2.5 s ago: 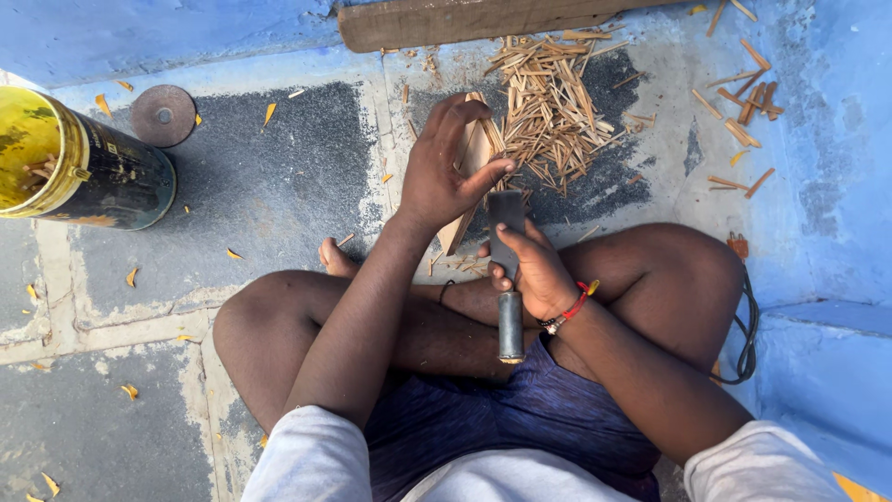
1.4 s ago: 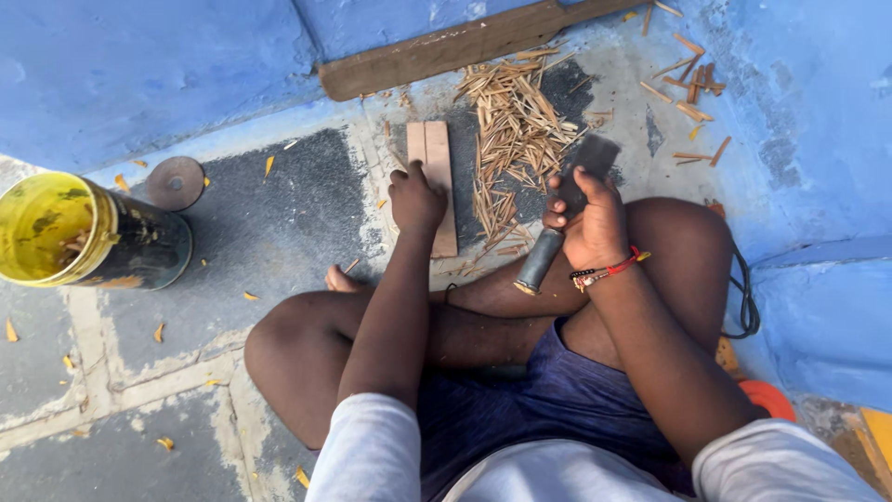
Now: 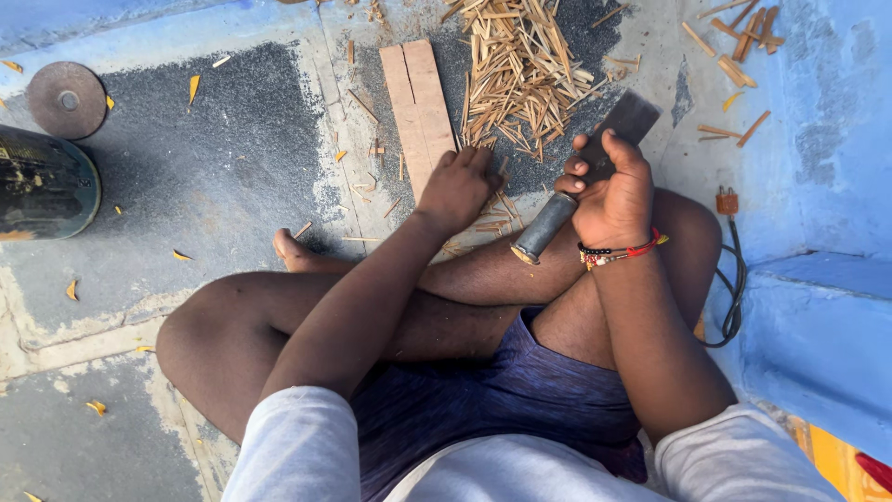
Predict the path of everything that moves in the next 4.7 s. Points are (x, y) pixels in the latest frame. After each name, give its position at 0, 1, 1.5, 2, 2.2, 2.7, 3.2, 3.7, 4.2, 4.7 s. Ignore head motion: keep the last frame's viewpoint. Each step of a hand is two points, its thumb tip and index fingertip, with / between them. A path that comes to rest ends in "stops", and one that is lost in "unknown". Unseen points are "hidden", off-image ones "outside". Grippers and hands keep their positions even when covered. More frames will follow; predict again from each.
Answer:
metal chisel with round handle: (585, 176) (521, 184) (509, 193) (487, 213) (493, 214) (737, 144) (726, 114) (724, 117) (691, 107) (684, 105)
left hand: (495, 188)/(496, 184) (488, 202)/(492, 196) (490, 161)/(497, 146) (478, 144)/(482, 135) (484, 160)/(482, 148) (511, 143)/(522, 119) (577, 102)/(584, 56) (594, 93)/(603, 57) outside outside
right hand: (609, 133)/(605, 135) (527, 145)/(533, 141) (513, 156)/(518, 150) (478, 179)/(483, 170) (478, 182)/(483, 169) (789, 103)/(768, 96) (774, 76)/(759, 79) (770, 84)/(759, 85) (730, 75)/(725, 76) (720, 69)/(717, 72)

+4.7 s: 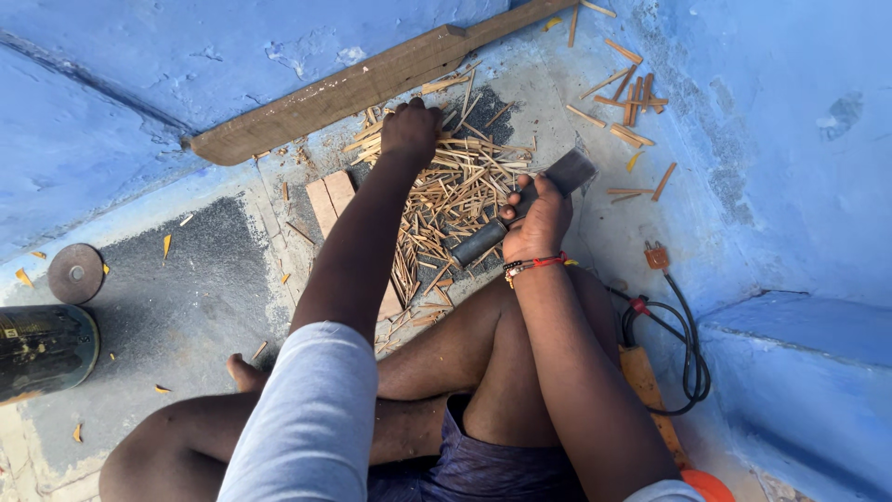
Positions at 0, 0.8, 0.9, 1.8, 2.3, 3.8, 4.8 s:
metal chisel with round handle: (524, 208) (464, 237) (448, 251) (281, 255) (327, 253) (296, 271) (301, 264)
small wooden stick: hidden (290, 328) (275, 314) (315, 265) (339, 278) (355, 287) hidden
left hand: (436, 131)/(435, 127) (288, 310)/(298, 312) (263, 305)/(279, 294) (320, 277)/(315, 267) (338, 291)/(342, 276) (351, 301)/(355, 296) (344, 295)/(352, 289)
right hand: (541, 174)/(543, 176) (458, 220)/(457, 193) (447, 225)/(432, 219) (269, 289)/(292, 242) (325, 219)/(330, 219) (276, 256)/(303, 257) (280, 255)/(300, 249)

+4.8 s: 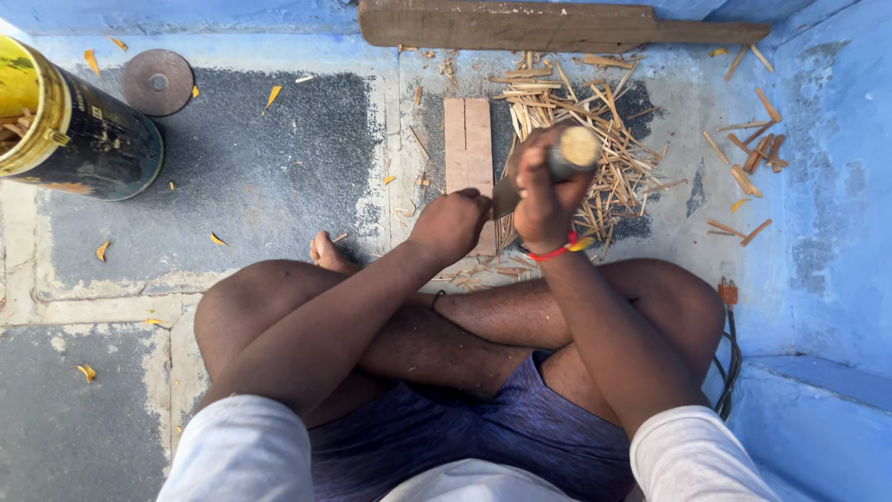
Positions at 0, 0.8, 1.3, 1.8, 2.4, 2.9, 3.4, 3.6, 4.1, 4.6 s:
metal chisel with round handle: (541, 170) (536, 166) (542, 172) (537, 166) (532, 168) (529, 171) (527, 166) (528, 165) (513, 178) (510, 164)
right hand: (533, 154)/(539, 155) (531, 138)/(534, 141) (536, 152)/(544, 152) (530, 147)/(535, 150) (522, 140)/(523, 151) (520, 144)/(522, 152) (521, 143)/(518, 159) (520, 144)/(517, 158) (494, 164)/(499, 169) (491, 161)/(497, 164)

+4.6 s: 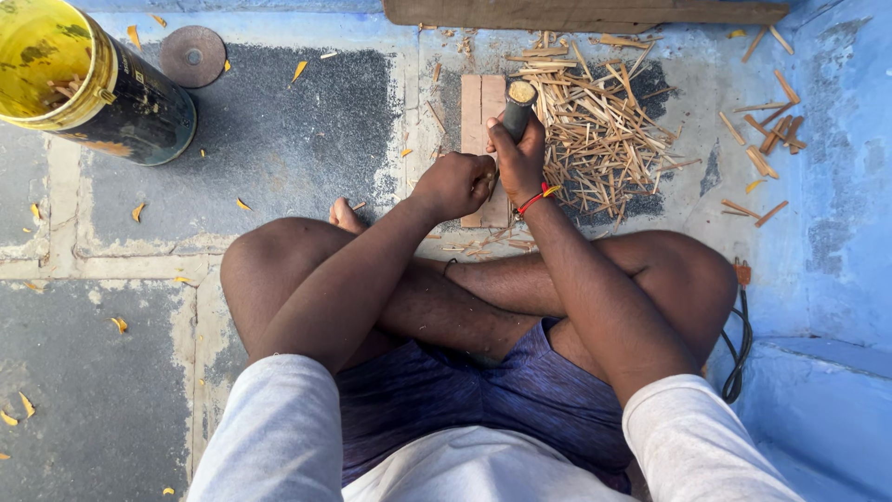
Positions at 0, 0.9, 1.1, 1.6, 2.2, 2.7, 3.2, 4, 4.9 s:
metal chisel with round handle: (510, 125) (514, 128) (517, 129) (518, 131) (516, 129) (534, 135) (525, 136) (531, 133) (527, 125)
right hand: (492, 123)/(497, 126) (499, 115)/(505, 118) (503, 113)/(507, 119) (503, 115)/(508, 120) (501, 114)/(506, 121) (524, 109)/(533, 122) (516, 110)/(524, 126) (522, 105)/(528, 125) (513, 97)/(520, 106)

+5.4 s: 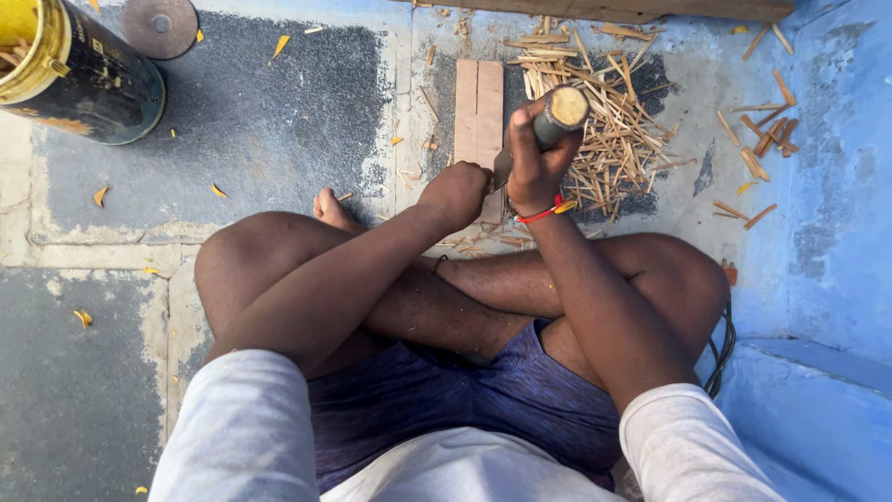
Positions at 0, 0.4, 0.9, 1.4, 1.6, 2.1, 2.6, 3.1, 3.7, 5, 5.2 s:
left hand: (475, 193)/(483, 190) (478, 193)/(481, 193) (476, 193)/(476, 192) (484, 170)/(487, 171) (485, 177)/(489, 175) (487, 177)/(489, 175) (486, 186)/(485, 179) (487, 172)/(488, 169) stops
right hand: (519, 115)/(531, 117) (529, 99)/(534, 114) (531, 100)/(536, 121) (524, 105)/(530, 119) (530, 103)/(536, 116) (536, 110)/(538, 122) (538, 105)/(551, 88) (536, 116)/(555, 111) (518, 119)/(536, 115) (516, 108)/(528, 110) (511, 108)/(526, 108)

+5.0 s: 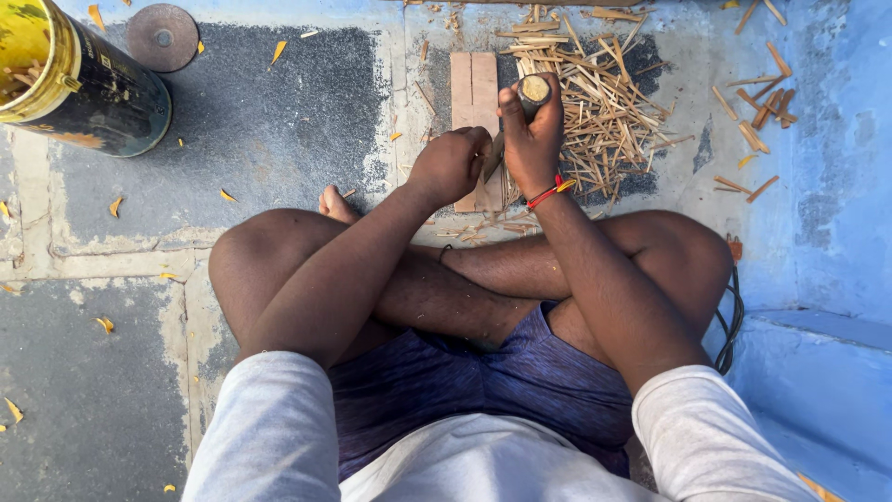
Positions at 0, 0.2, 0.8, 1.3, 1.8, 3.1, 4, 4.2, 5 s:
metal chisel with round handle: (516, 119) (512, 118) (515, 122) (511, 123) (513, 121) (535, 121) (532, 137) (544, 127) (527, 125)
left hand: (477, 159)/(481, 151) (478, 159)/(483, 150) (485, 158)/(480, 150) (473, 153)/(472, 147) (469, 139)/(466, 133) (473, 156)/(471, 145) (475, 157)/(467, 146) (475, 157)/(468, 148) (477, 153)/(474, 148)
right hand: (504, 90)/(517, 92) (500, 91)/(516, 90) (497, 98)/(513, 96) (496, 96)/(514, 95) (494, 97)/(514, 91) (507, 122)/(527, 109) (518, 136)/(532, 121) (522, 131)/(538, 119) (509, 117)/(537, 104)

